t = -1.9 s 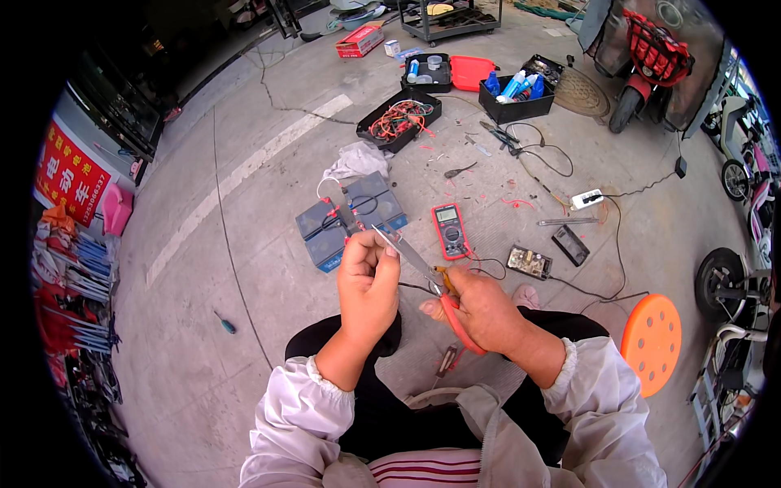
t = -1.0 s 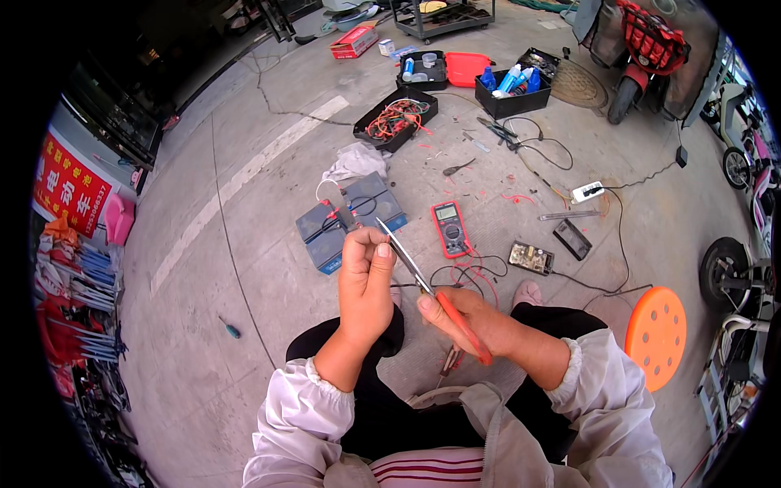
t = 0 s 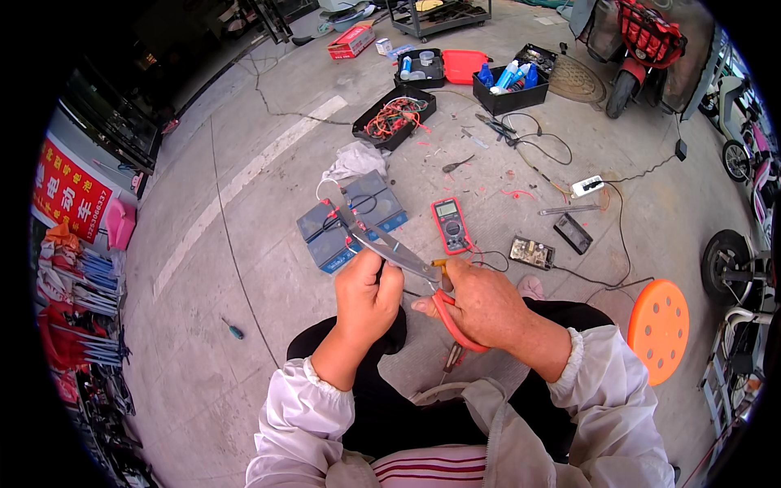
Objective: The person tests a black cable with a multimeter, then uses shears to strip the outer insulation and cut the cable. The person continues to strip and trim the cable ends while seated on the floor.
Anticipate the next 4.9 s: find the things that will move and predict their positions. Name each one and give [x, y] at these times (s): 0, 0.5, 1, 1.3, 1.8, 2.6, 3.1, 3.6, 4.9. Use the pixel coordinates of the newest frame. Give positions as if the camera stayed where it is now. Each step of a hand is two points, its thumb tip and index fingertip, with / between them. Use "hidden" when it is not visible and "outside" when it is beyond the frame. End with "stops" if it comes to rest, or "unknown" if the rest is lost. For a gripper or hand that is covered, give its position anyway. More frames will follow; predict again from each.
shears with red and yellow handles: [434, 277] [425, 288] [446, 272] [446, 261] [441, 272] [432, 288] [479, 277] [479, 349] [469, 340]
short black cable with stripped ends: [382, 271] [396, 290] [387, 308] [387, 286] [377, 266] [398, 297] [389, 270] [337, 267] [397, 236]
left hand: [392, 260]/[395, 259] [380, 261]/[380, 279] [366, 245]/[385, 233] [369, 236]/[379, 236] [397, 253]/[395, 251] [387, 257]/[381, 273] [333, 231]/[346, 236] [273, 201]/[290, 210] [375, 206]/[382, 220]
right hand: [418, 307]/[457, 283] [429, 294]/[441, 328] [432, 301]/[454, 274] [431, 295]/[462, 257] [426, 304]/[460, 277] [434, 289]/[451, 325] [472, 290]/[496, 298] [480, 362]/[489, 357] [474, 250]/[476, 244]

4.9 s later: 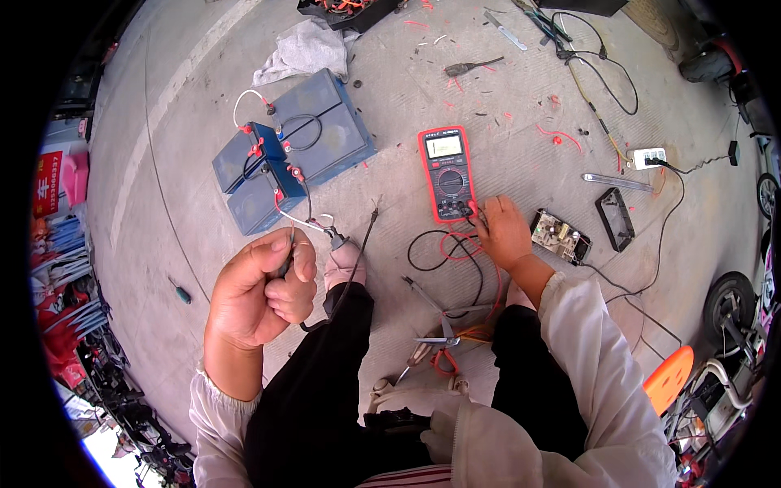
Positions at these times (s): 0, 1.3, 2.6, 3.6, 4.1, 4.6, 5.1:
short black cable with stripped ends: [327, 321] [326, 338] [307, 330] [339, 327] [353, 326] [355, 329] [344, 320]
gray test probe with black tip: [423, 296] [423, 296] [430, 294] [459, 325] [410, 308] [404, 302] [360, 296]
gray test probe with red tip: [470, 310] [470, 310] [431, 288] [462, 311] [419, 299] [413, 293] [392, 268]
left hand: [272, 235]/[291, 271] [259, 243]/[278, 271] [253, 253]/[275, 270] [322, 250]/[337, 252] [367, 261]/[379, 263] [368, 262]/[376, 263] [332, 253]/[333, 255]
right hand: [478, 224]/[484, 214] [451, 293]/[448, 285] [440, 302]/[446, 289] [471, 335]/[466, 338] [419, 329]/[413, 326] [411, 321]/[404, 320] [398, 282]/[389, 280]

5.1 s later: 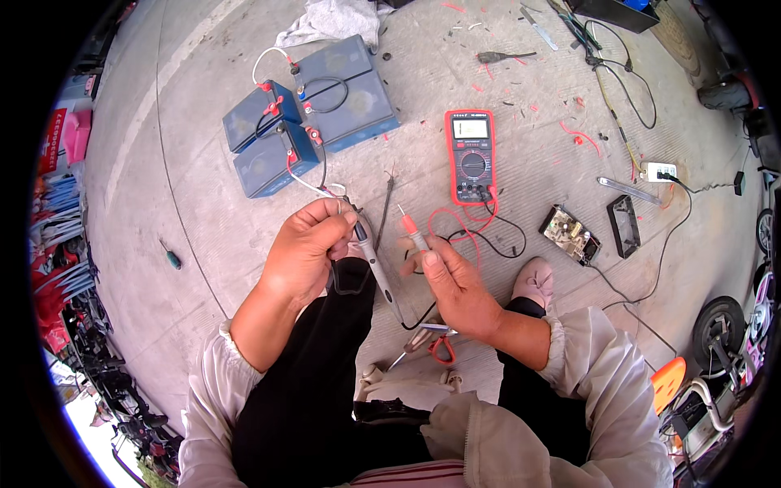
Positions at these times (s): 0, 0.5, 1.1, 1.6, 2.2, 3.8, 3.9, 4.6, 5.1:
short black cable with stripped ends: [359, 292] [335, 287] [333, 276] [352, 276] [355, 275] [346, 279] stops
gray test probe with black tip: [376, 268] [353, 280] [345, 278] [352, 277] [361, 273] [360, 254] [360, 254] [382, 226] [380, 229]
gray test probe with red tip: [419, 239] [417, 180] [403, 173] [410, 178] [414, 179] [389, 278] [389, 277] [411, 237] [408, 241]
left hand: [353, 217]/[354, 220] [329, 231]/[329, 233] [323, 230]/[324, 230] [328, 225]/[329, 227] [339, 222]/[340, 225] [335, 211]/[336, 215] [337, 210]/[337, 214] [334, 212]/[349, 209] [337, 210]/[349, 211]
right hand: [422, 256]/[409, 254] [418, 178]/[417, 173] [404, 173]/[399, 164] [411, 175]/[406, 169] [414, 177]/[409, 169] [362, 299]/[360, 266] [362, 304]/[358, 266] [395, 242]/[388, 225] [392, 245]/[387, 229]

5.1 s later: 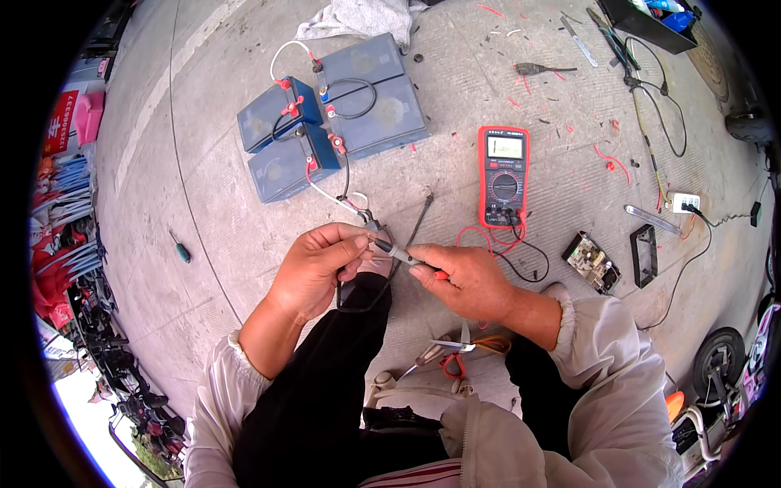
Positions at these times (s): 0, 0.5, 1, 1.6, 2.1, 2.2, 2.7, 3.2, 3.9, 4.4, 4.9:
short black cable with stripped ends: [369, 306] [368, 305] [371, 304] [374, 307] [374, 308] [374, 307] [375, 307] [378, 307] [370, 313] [383, 313] [407, 290]
gray test probe with black tip: [406, 257] [408, 274] [405, 280] [400, 282] [402, 284] [402, 283] [403, 285] [403, 285] [387, 274] [430, 306] [440, 315]
gray test probe with red tip: [434, 272] [443, 210] [432, 192] [431, 188] [431, 188] [430, 187] [433, 188] [433, 191] [420, 276] [441, 322] [483, 321]
left hand: [362, 238]/[374, 238] [359, 237]/[365, 243] [355, 242]/[361, 246] [351, 244]/[357, 250] [353, 244]/[360, 248] [354, 244]/[361, 248] [356, 244]/[361, 250] [356, 244]/[361, 250] [349, 242]/[353, 248] [341, 221]/[357, 224] [355, 224]/[359, 234]
right hand: [418, 276]/[413, 258] [440, 215]/[446, 213] [439, 197]/[436, 186] [437, 204]/[432, 193] [436, 200]/[430, 191] [436, 205]/[432, 193] [438, 206]/[433, 194] [438, 200]/[433, 189] [400, 292]/[408, 273] [431, 330]/[439, 322] [625, 137]/[632, 124]

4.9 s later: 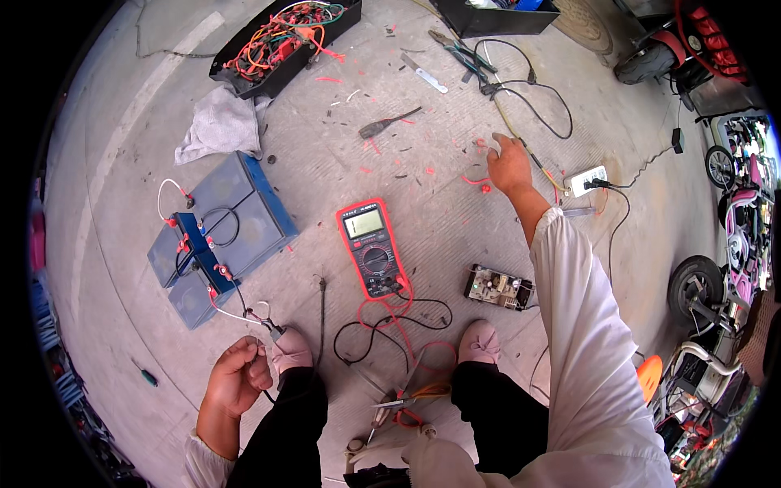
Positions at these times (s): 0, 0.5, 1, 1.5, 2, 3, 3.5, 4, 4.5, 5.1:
short black cable with stripped ends: [310, 384] [305, 362] [298, 375] outside hidden outside outside outside [176, 481] outside
black cable with charger plug: [565, 109] [565, 109] [567, 102] hidden outside outside outside outside outside outside
left hand: [250, 346]/[257, 351] [243, 333]/[247, 338] [243, 332]/[252, 340] outside unknown
right hand: [491, 151]/[496, 134] [483, 114]/[486, 99] [579, 106]/[585, 101] unknown

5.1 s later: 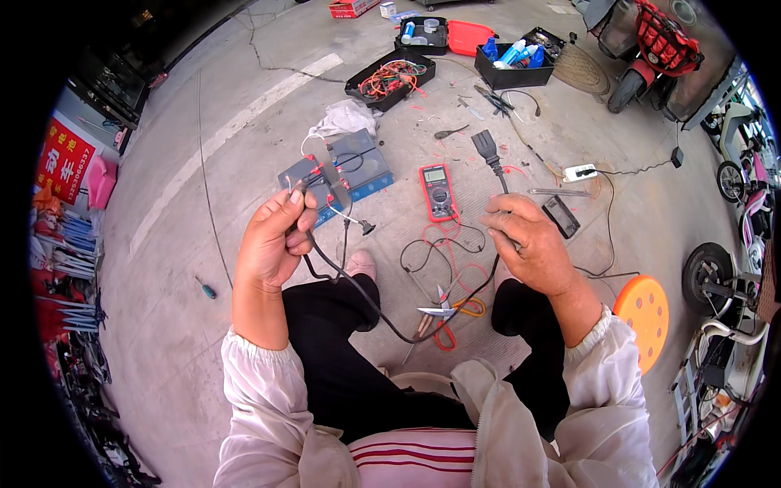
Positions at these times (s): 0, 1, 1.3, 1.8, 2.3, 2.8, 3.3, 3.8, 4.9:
short black cable with stripped ends: [322, 276] [428, 268] [393, 325] [397, 303] [391, 288] [390, 302] [396, 299] [404, 326] [404, 256]
black cable with charger plug: [410, 342] [450, 258] [403, 313] [391, 343] [418, 363] [384, 351] [384, 345] [376, 338] [402, 268]
left hand: [298, 192]/[310, 202] [438, 277]/[446, 274] [436, 262]/[440, 261] [425, 250]/[430, 259] [399, 229]/[410, 238] [412, 254]/[411, 262] [413, 265]/[414, 270] [412, 282]/[413, 287] [367, 217]/[381, 226]
right hand: [498, 233]/[491, 219] [426, 299]/[420, 271] [433, 297]/[434, 274] [448, 257]/[443, 242] [466, 241]/[453, 237] [448, 243]/[437, 237] [432, 269]/[423, 246] [434, 261]/[421, 260] [450, 331]/[468, 318]

